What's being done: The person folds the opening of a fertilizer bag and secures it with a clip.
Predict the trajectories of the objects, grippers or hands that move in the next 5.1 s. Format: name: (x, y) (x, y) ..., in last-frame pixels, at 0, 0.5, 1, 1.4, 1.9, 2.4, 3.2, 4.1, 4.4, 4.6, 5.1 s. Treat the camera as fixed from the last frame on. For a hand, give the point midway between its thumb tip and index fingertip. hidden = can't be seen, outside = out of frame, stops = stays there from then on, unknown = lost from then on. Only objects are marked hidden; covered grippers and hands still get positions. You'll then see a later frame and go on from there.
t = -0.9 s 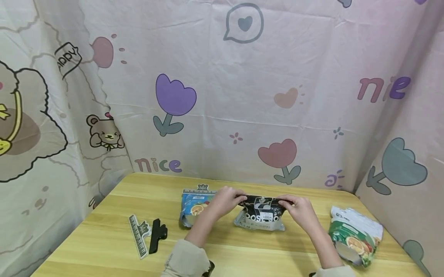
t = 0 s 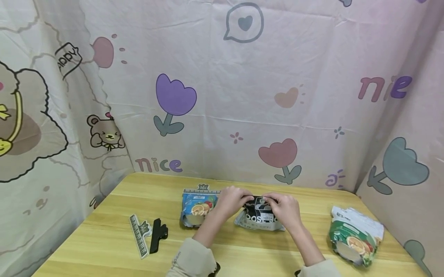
right hand: (260, 200) (266, 200) (271, 200) (274, 200) (277, 201) (277, 201) (253, 201) (260, 203) (262, 203) (266, 203) (273, 202)

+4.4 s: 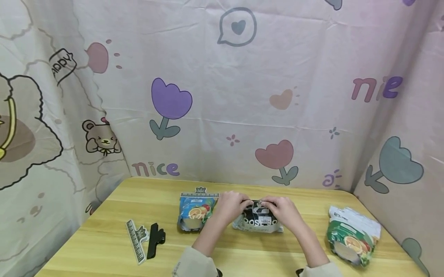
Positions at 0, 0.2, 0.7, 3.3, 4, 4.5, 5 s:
white piano-key clip: (137, 239) (137, 239) (137, 239) hidden (149, 217) (186, 188) (232, 188)
right hand: (259, 205) (263, 204) (270, 203) (274, 205) stops

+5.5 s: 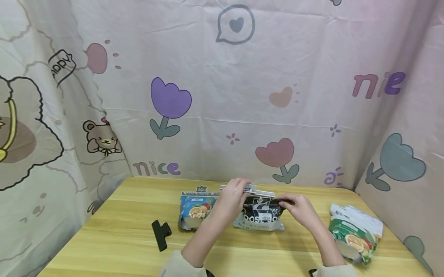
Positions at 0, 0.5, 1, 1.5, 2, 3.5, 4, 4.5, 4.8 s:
white piano-key clip: (250, 190) (260, 195) (265, 194) (270, 200) (262, 192) stops
left hand: (246, 190) (255, 199) (263, 199) (265, 203) (252, 196) (228, 195) (247, 215) (243, 211) (243, 211)
right hand: (275, 203) (279, 202) (283, 197) (283, 204) (279, 204) (270, 202) (269, 200) unknown

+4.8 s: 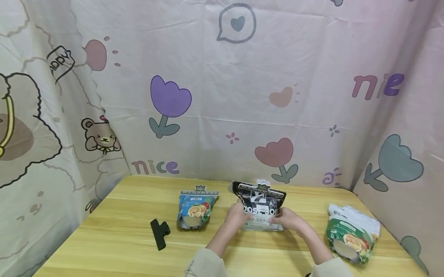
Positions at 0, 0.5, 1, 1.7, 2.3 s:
left hand: (242, 210) (243, 216) (244, 215) (246, 219) (250, 217)
right hand: (268, 223) (272, 226) (275, 223) (277, 218) (283, 216)

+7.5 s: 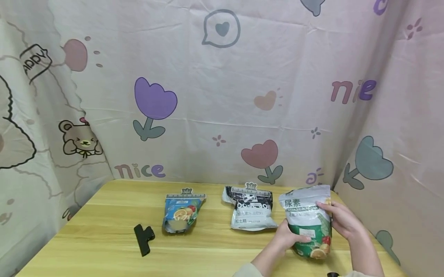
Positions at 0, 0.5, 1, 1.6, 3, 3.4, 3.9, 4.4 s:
green and white fertilizer bag: (309, 222) (300, 225) (281, 228) (281, 229) (278, 228) (277, 231) (278, 234) (279, 235)
left hand: (303, 232) (290, 233) (266, 231) (266, 207) (264, 208) (271, 209) (275, 219) (277, 224)
right hand: (314, 204) (307, 207) (293, 214) (296, 210) (281, 212) (280, 217) (281, 219) (278, 222)

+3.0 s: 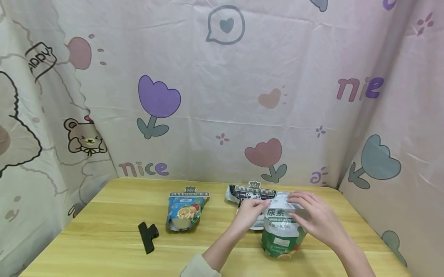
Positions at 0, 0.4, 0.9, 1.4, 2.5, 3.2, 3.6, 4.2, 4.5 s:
left hand: (268, 207) (276, 209) (280, 219) (281, 224) (280, 218) (277, 218) (281, 221) (280, 221) (276, 220)
right hand: (286, 212) (284, 216) (286, 219) (282, 222) (286, 218) (292, 217) (289, 221) (290, 221) (298, 220)

